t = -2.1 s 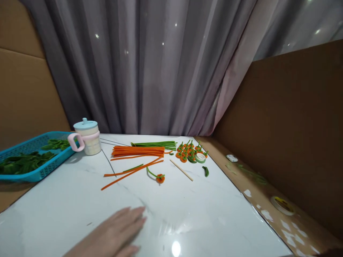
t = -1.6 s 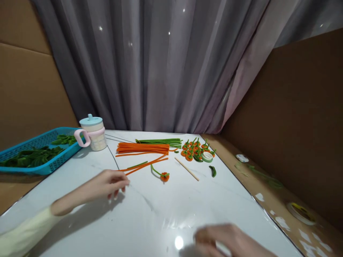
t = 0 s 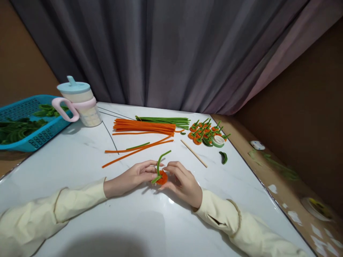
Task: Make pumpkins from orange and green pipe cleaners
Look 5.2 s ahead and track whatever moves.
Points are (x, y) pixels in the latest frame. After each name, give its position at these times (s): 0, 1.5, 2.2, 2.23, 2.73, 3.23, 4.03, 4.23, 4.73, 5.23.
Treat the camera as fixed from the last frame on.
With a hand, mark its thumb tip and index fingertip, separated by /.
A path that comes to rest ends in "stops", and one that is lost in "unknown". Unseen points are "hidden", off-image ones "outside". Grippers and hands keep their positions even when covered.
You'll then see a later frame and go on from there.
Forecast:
orange pipe cleaner pumpkin with green stem: (161, 178) (160, 174) (158, 173) (159, 173) (156, 172) (150, 169) (148, 165) (149, 163) (152, 163) (153, 163)
thin wooden stick: (193, 153) (193, 153) (193, 153) (193, 153) (193, 153) (190, 146) (160, 166) (157, 162) (160, 162) (203, 166)
left hand: (160, 175)/(164, 168) (160, 173)/(161, 171) (160, 173)/(163, 169) (160, 172)/(162, 169) (158, 166)/(164, 169) (153, 160)/(156, 166) (152, 153)/(154, 166) (151, 154)/(152, 165) (153, 156)/(157, 160) (155, 157)/(159, 159)
right hand: (160, 190)/(162, 171) (165, 177)/(164, 174) (166, 174)/(165, 182) (166, 173)/(165, 182) (176, 157)/(184, 160) (189, 143)/(185, 144) (167, 168)/(156, 164) (165, 166)/(159, 168) (165, 162)/(163, 168) (171, 164)/(156, 153)

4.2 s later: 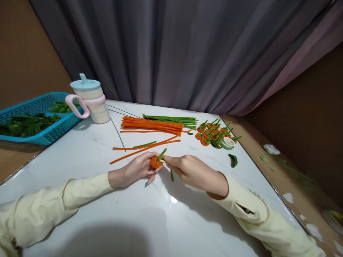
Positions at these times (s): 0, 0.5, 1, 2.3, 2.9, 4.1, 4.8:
orange pipe cleaner pumpkin with green stem: (156, 162) (159, 163) (160, 163) (164, 167) (163, 171) (162, 170) (162, 178)
thin wooden stick: (164, 162) (168, 162) (213, 169) hidden (204, 199) (202, 201) (175, 179)
left hand: (158, 154)/(159, 164) (161, 156)/(164, 160) (162, 156)/(167, 159) (165, 169)/(169, 165) (165, 173)/(171, 169) (164, 166)/(168, 164) (165, 170)/(167, 176)
right hand: (172, 166)/(166, 168) (173, 162)/(170, 168) (178, 165)/(163, 153) (184, 173)/(175, 173) (173, 176)/(177, 182) (172, 174)/(175, 173) (173, 176)/(169, 184)

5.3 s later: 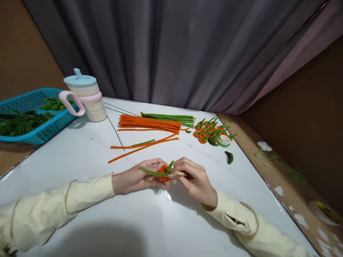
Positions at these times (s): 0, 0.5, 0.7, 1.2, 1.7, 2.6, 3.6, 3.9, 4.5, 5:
orange pipe cleaner pumpkin with green stem: (165, 173) (166, 172) (166, 170) (162, 165) (163, 165) (163, 174) (160, 183) (162, 174) (165, 171) (168, 174)
thin wooden stick: (178, 174) (179, 175) (177, 177) (182, 163) (199, 166) stops
left hand: (166, 168)/(167, 170) (165, 179)/(174, 168) (168, 174)/(173, 171) (163, 161)/(166, 164) (164, 163)/(165, 162) (172, 166)/(168, 173) (168, 181)/(163, 191) (171, 167)/(167, 177) (165, 174)/(168, 172) (171, 166)/(170, 170)
right hand: (176, 171)/(173, 177) (176, 175)/(171, 178) (174, 175)/(170, 178) (180, 167)/(175, 164) (169, 171)/(169, 171) (174, 173)/(170, 179) (172, 195)/(164, 195) (179, 179)/(170, 180) (173, 169)/(172, 179) (176, 166)/(175, 176)

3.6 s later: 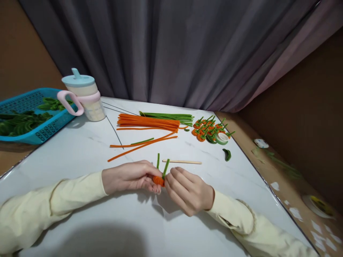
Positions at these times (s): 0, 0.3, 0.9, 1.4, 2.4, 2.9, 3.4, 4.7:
orange pipe cleaner pumpkin with green stem: (159, 179) (161, 170) (164, 168) (167, 171) (164, 161) (165, 163) (164, 166) (166, 166)
left hand: (167, 178)/(162, 187) (169, 164)/(166, 174) (164, 171)/(167, 169) (170, 163)/(169, 167) (166, 164)/(168, 158) (166, 173)/(169, 162) (165, 162)/(167, 158) (164, 165)/(166, 165)
right hand: (170, 191)/(163, 191) (177, 175)/(168, 176) (171, 166)/(171, 176) (174, 163)/(173, 173) (169, 165)/(165, 161) (170, 163)/(165, 160) (168, 165)/(167, 162) (168, 166)/(165, 166)

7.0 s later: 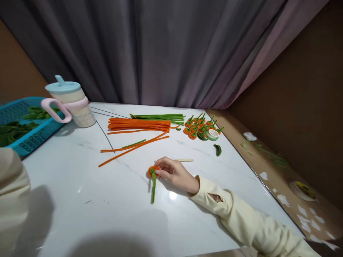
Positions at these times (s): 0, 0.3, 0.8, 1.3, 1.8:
right hand: (156, 172)/(155, 167) (156, 171)/(156, 170) (156, 169)/(159, 164) (157, 168)/(162, 163) (157, 166)/(164, 162)

